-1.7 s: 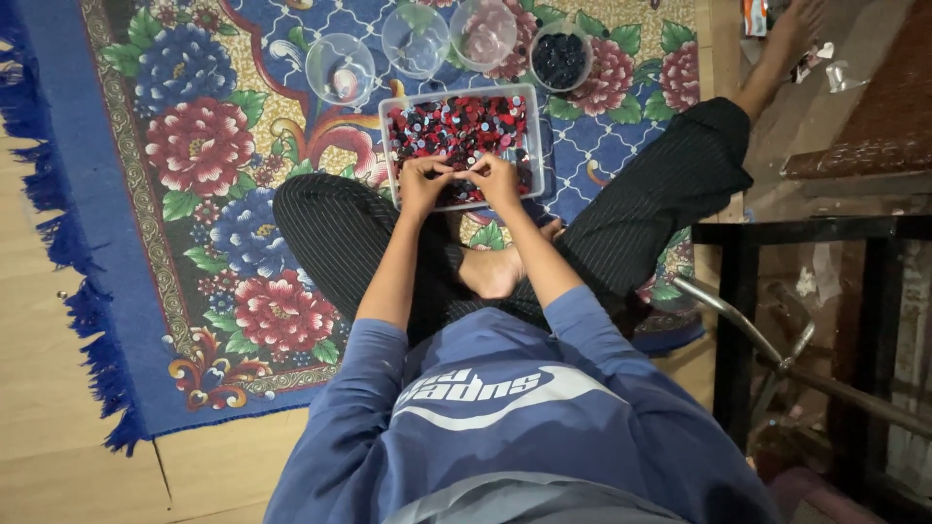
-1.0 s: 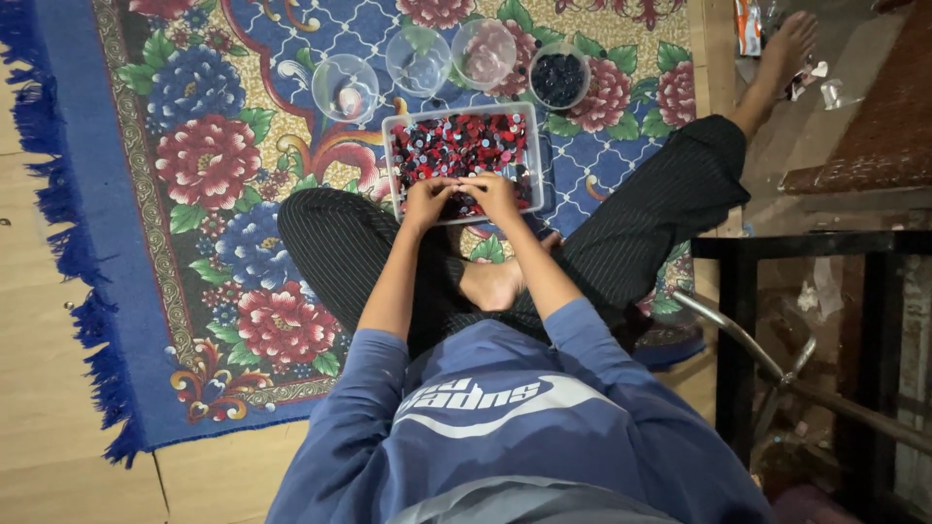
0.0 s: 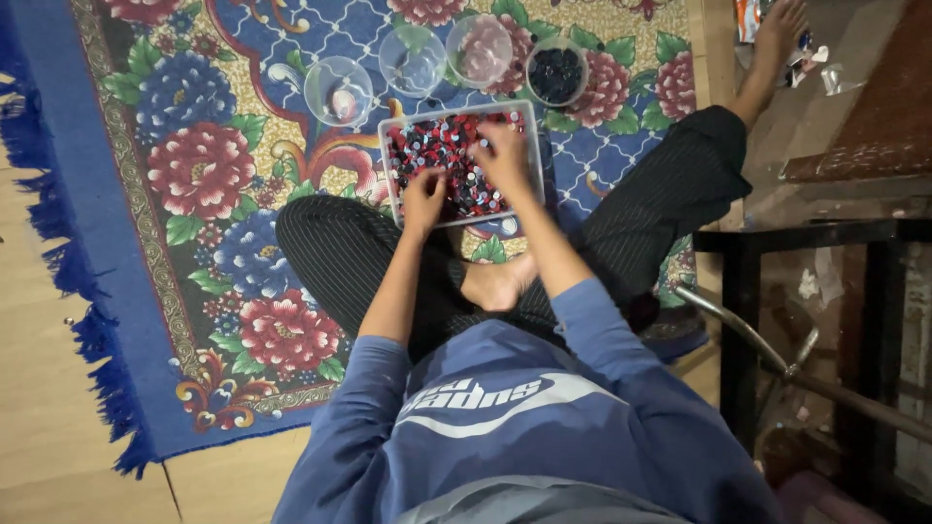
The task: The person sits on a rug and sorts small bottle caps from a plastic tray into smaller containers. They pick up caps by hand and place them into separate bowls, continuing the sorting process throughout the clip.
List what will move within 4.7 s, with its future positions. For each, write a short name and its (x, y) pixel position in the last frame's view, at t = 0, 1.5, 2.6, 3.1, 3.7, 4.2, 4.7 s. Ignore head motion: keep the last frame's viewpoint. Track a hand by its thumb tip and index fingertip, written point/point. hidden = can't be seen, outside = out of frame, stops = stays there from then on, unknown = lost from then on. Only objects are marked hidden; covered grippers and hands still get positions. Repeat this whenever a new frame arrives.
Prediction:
small dark cap: hidden hidden (464, 173) (508, 136) hidden hidden hidden
left hand: (443, 178)/(444, 168) (460, 190)/(458, 177) (458, 203)/(455, 189) (451, 186)/(442, 181) (442, 183)/(442, 178) (447, 181)/(438, 173) (447, 184)/(427, 156)
right hand: (468, 145)/(476, 128) (452, 187)/(454, 182) (469, 172)/(464, 165) (504, 140)/(510, 137) (441, 190)/(439, 174) (458, 184)/(454, 175) (479, 176)/(487, 149)

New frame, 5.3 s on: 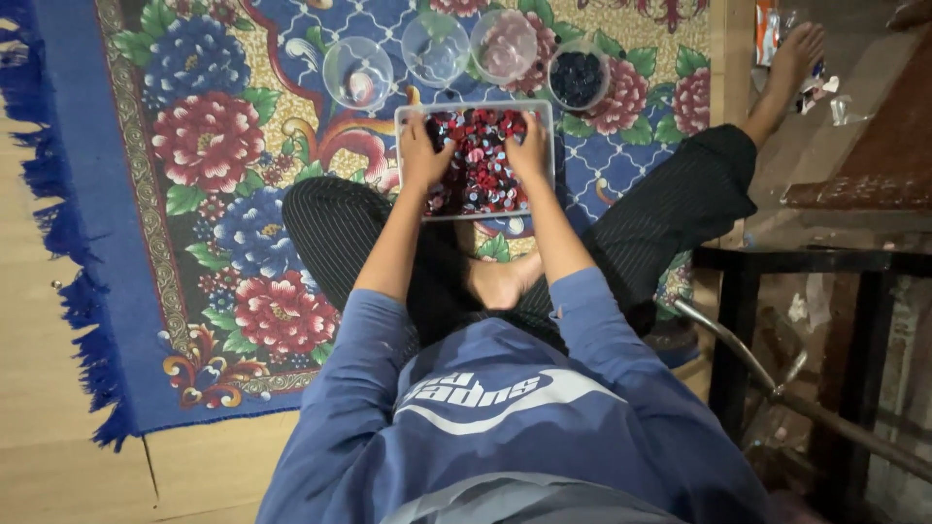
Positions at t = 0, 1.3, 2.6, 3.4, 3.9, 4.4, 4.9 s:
small dark cap: hidden hidden hidden hidden (463, 173) (536, 128) hidden
left hand: (455, 140)/(417, 109) (446, 160)/(448, 150) (454, 163)/(449, 158) (460, 176)/(461, 168) (463, 177)/(458, 169) (453, 168)/(455, 164) (455, 176)/(453, 163)
right hand: (511, 134)/(523, 110) (489, 160)/(491, 150) (474, 160)/(472, 157) (469, 172)/(467, 167) (468, 177)/(466, 171) (530, 128)/(530, 127) (488, 146)/(487, 135)

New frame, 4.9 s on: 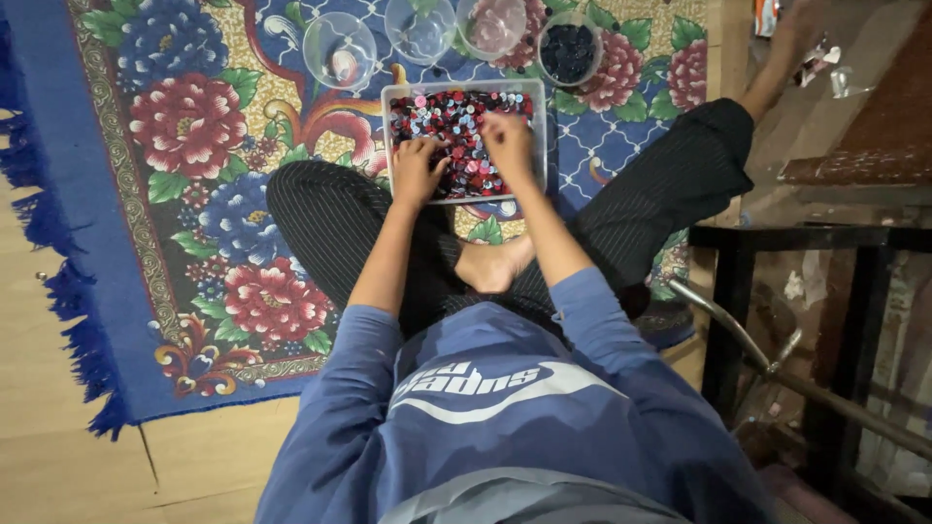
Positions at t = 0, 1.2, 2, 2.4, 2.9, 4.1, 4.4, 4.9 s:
small dark cap: hidden hidden hidden (493, 139) (507, 137) (570, 56) hidden hidden
left hand: (448, 161)/(446, 147) (446, 147)/(445, 146) (459, 155)/(461, 150) (465, 157)/(462, 150) (472, 157)/(471, 150) (475, 152)/(469, 150) (477, 160)/(475, 154) (475, 165)/(483, 149)
right hand: (481, 129)/(480, 117) (460, 142)/(455, 138) (463, 159)/(465, 146) (494, 141)/(492, 134) (509, 139)/(505, 135) (557, 66)/(575, 46) (479, 159)/(477, 152) (489, 145)/(489, 139)

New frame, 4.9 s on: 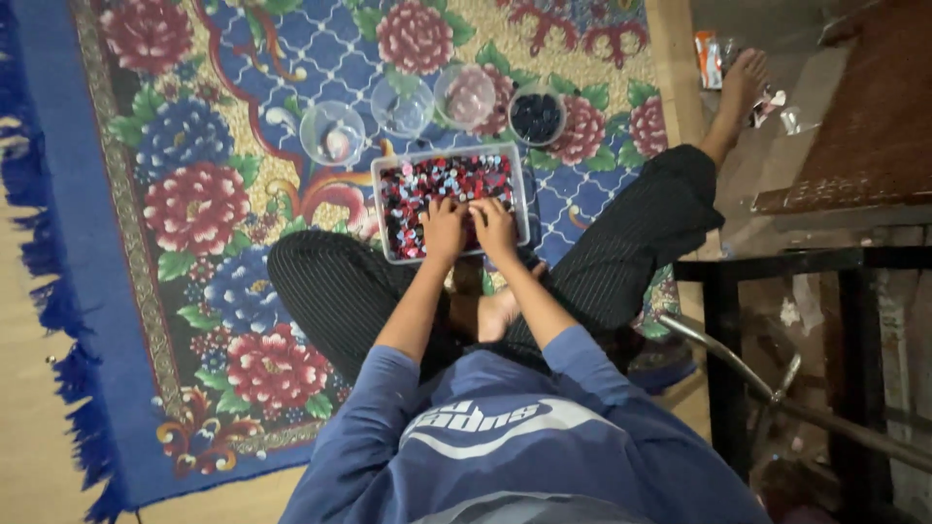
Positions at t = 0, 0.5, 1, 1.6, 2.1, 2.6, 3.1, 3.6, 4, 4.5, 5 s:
small dark cap: hidden (473, 205) (534, 133) hidden hidden hidden hidden hidden hidden hidden hidden
small dark cap: hidden hidden hidden (463, 210) (468, 209) (536, 135) hidden hidden hidden hidden hidden
small dark cap: hidden hidden hidden hidden hidden hidden (459, 210) (465, 210) (470, 205) (532, 130) hidden
left hand: (461, 226)/(467, 211) (465, 211)/(464, 208) (457, 211)/(457, 205) (463, 215)/(465, 209) (464, 212)/(465, 207) (458, 210)/(462, 202) (460, 216)/(460, 211) (460, 246)/(428, 199) (445, 237)/(432, 210) (438, 207)/(419, 179) (455, 250)/(423, 202)
right hand: (471, 208)/(471, 203) (474, 207)/(473, 202) (526, 142)/(531, 127) (466, 213)/(464, 204) (468, 209)/(467, 204) (531, 141)/(534, 137) (458, 214)/(460, 205) (464, 210)/(465, 207) (469, 204)/(470, 202) (521, 140)/(540, 122) (458, 238)/(471, 201)

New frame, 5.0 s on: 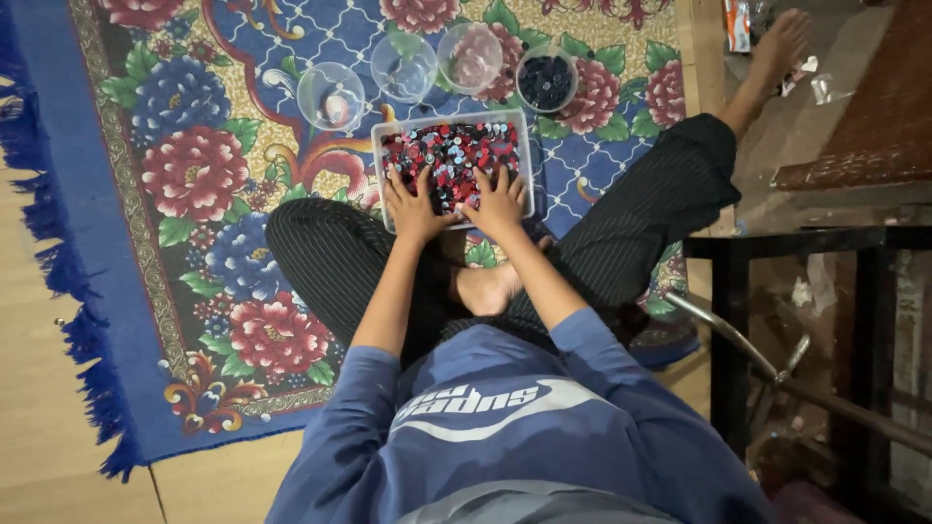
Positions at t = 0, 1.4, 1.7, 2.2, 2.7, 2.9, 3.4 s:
left hand: (458, 220)/(425, 169) (430, 159)/(418, 144) (429, 179)/(420, 162) (433, 185)/(428, 172) (439, 178)/(435, 176) stops
right hand: (462, 208)/(476, 169) (481, 161)/(480, 143) (484, 175)/(480, 163) (444, 172)/(445, 158) (458, 174)/(455, 168) (462, 177)/(459, 166) (479, 170)/(473, 163)

